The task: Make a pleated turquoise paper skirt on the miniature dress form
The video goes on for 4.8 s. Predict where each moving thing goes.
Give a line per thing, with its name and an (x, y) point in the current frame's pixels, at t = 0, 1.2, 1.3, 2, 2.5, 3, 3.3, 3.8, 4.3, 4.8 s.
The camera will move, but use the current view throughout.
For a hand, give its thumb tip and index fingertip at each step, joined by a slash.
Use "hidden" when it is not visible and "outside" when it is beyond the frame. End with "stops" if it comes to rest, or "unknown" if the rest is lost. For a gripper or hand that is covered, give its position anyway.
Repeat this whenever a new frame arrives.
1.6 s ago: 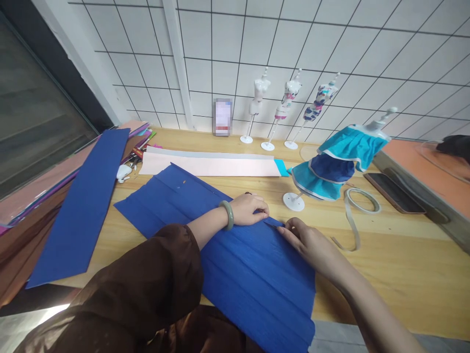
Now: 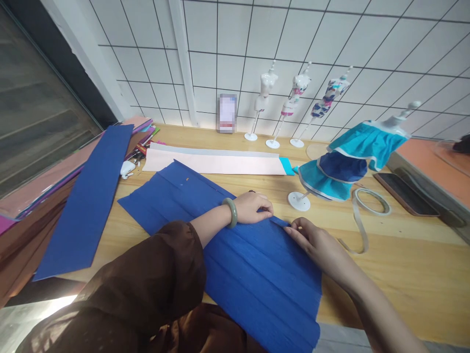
wide dark blue crepe paper sheet: (228, 250) (228, 246) (229, 246) (249, 251) (243, 255) (242, 250) (243, 249) (246, 255) (249, 257) (252, 258)
small thread snips: (288, 226) (285, 296) (285, 294) (329, 289) (299, 294) (295, 282) (307, 279) (310, 227) (298, 220) (293, 219)
left hand: (271, 216)/(271, 218) (270, 214)/(270, 217) (270, 214)/(270, 217) (242, 206)/(238, 208) (242, 208)/(237, 208) (274, 215)/(271, 215) (278, 214)/(273, 213) stops
right hand: (287, 228)/(292, 236) (294, 299)/(285, 293) (296, 296)/(286, 289) (341, 291)/(325, 285) (314, 296)/(293, 281) (307, 285)/(287, 270) (313, 283)/(292, 270) (311, 230)/(313, 237) (299, 225)/(301, 226) (295, 223)/(298, 226)

